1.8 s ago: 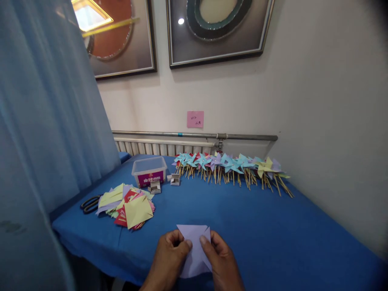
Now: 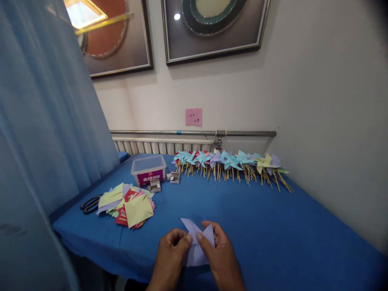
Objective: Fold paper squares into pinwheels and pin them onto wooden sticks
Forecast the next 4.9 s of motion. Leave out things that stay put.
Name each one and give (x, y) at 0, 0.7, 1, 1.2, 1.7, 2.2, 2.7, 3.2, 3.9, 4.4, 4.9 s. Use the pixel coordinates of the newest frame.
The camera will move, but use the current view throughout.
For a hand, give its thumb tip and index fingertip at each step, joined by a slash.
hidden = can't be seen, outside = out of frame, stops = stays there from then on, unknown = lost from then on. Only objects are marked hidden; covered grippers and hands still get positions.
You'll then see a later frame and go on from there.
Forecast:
purple paper pinwheel: (196, 244) (195, 241) (194, 241) (194, 242) (188, 240) (193, 240) (194, 239) (195, 240) (192, 240) (195, 235) (198, 229)
left hand: (194, 233)/(186, 244) (198, 235)/(190, 244) (194, 234)/(186, 242) (194, 234)/(186, 242) (188, 230)/(180, 236) (192, 232)/(184, 239) (195, 234)/(188, 242) (195, 235)/(187, 242) (196, 235)/(189, 239) (195, 229)/(191, 233) (183, 220)/(182, 229)
right hand: (196, 232)/(201, 225) (195, 233)/(199, 226) (194, 235)/(199, 228) (196, 236)/(193, 232) (202, 252)/(194, 239) (195, 239)/(196, 250) (195, 236)/(199, 224) (194, 235)/(199, 223) (195, 232)/(199, 220) (194, 230)/(194, 221) (196, 221)/(199, 218)

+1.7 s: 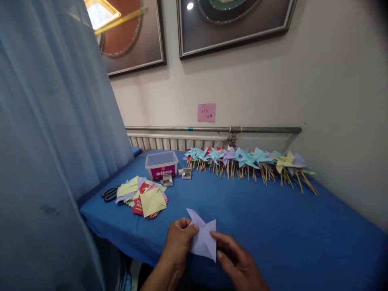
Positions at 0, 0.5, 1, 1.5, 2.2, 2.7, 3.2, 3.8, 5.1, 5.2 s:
purple paper pinwheel: (202, 234) (207, 235) (208, 234) (209, 235) (206, 235) (209, 230) (211, 225) (216, 223) (212, 232) (211, 230)
left hand: (202, 224)/(193, 230) (206, 227)/(198, 233) (209, 229)/(202, 236) (209, 230)/(201, 236) (211, 230)/(203, 233) (210, 225)/(205, 228) (197, 215)/(196, 223) (197, 229)/(201, 226) (200, 242)/(214, 248) (200, 241)/(214, 246)
right hand: (216, 248)/(208, 234) (210, 234)/(210, 244) (209, 231)/(212, 220) (208, 230)/(212, 219) (209, 228)/(212, 216) (209, 225)/(207, 216) (211, 217)/(213, 215) (214, 216)/(217, 214) (206, 226)/(210, 224) (206, 228)/(210, 224)

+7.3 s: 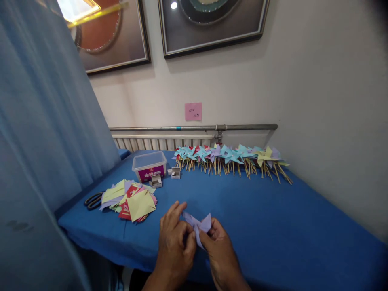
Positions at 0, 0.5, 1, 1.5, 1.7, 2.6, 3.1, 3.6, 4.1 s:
purple paper pinwheel: (199, 227) (200, 229) (200, 227) (196, 220) (201, 201) (200, 189) stops
small open pin box: (157, 181) (157, 181) (157, 181) (157, 181) (157, 181) (157, 181) (158, 181) (168, 182) (168, 179)
left hand: (185, 228)/(190, 236) (185, 230)/(190, 234) (186, 228)/(189, 231) (193, 216)/(188, 218) (188, 200)/(185, 205) (174, 175)/(176, 175) (151, 182)/(153, 184) (162, 184)/(164, 188) (164, 182)/(165, 185)
right hand: (195, 228)/(199, 223) (195, 228)/(199, 225) (196, 227)/(201, 224) (195, 218)/(200, 214) (201, 198)/(204, 194) (201, 187)/(203, 186) stops

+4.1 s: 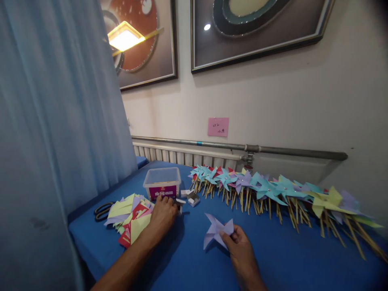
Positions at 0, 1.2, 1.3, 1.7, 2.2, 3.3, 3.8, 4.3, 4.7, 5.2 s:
purple paper pinwheel: (218, 231) (220, 233) (219, 232) (218, 232) (219, 233) (219, 232) (219, 231) (230, 230) (228, 228) (226, 229)
small open pin box: (179, 206) (178, 224) (178, 224) (178, 224) (182, 220) (169, 202) stops
left hand: (174, 209)/(175, 212) (169, 210)/(172, 215) (169, 213)/(172, 219) (168, 217)/(171, 212) (175, 216)/(176, 215) (163, 212)/(164, 215) (171, 216)/(172, 221) (218, 224)/(220, 227) (219, 228)/(219, 231) (221, 230)/(222, 232)
right hand: (220, 230)/(223, 228) (220, 229)/(223, 228) (219, 229)/(222, 227) (219, 229)/(222, 227) (220, 229)/(223, 227) (219, 229)/(223, 228) (220, 230)/(223, 228) (226, 226)/(230, 225) (228, 225)/(233, 225) (223, 225)/(229, 225)

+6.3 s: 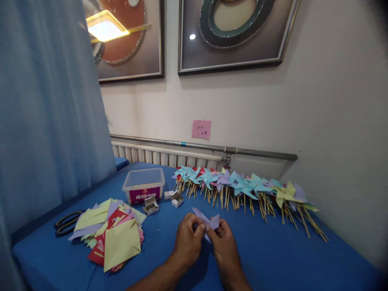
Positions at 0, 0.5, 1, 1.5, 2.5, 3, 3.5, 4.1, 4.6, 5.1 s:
right hand: (204, 223)/(209, 221) (205, 223)/(211, 222) (205, 223)/(210, 221) (205, 226)/(209, 224) (205, 225)/(210, 224) (205, 226)/(209, 223) (205, 225)/(209, 222) (205, 225)/(210, 221) (202, 226)/(203, 223) (202, 226)/(201, 221)

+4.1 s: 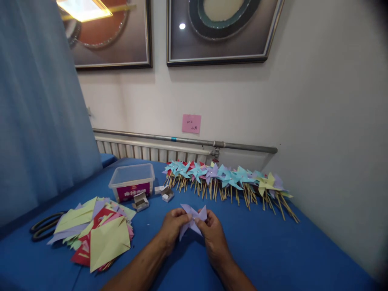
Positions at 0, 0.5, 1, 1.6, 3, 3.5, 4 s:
left hand: (192, 214)/(188, 218) (191, 220)/(191, 219) (194, 219)/(192, 220) (193, 219)/(191, 220) (139, 165)/(139, 167) unknown
right hand: (193, 216)/(197, 212) (189, 217)/(191, 214) (190, 217)/(188, 213) stops

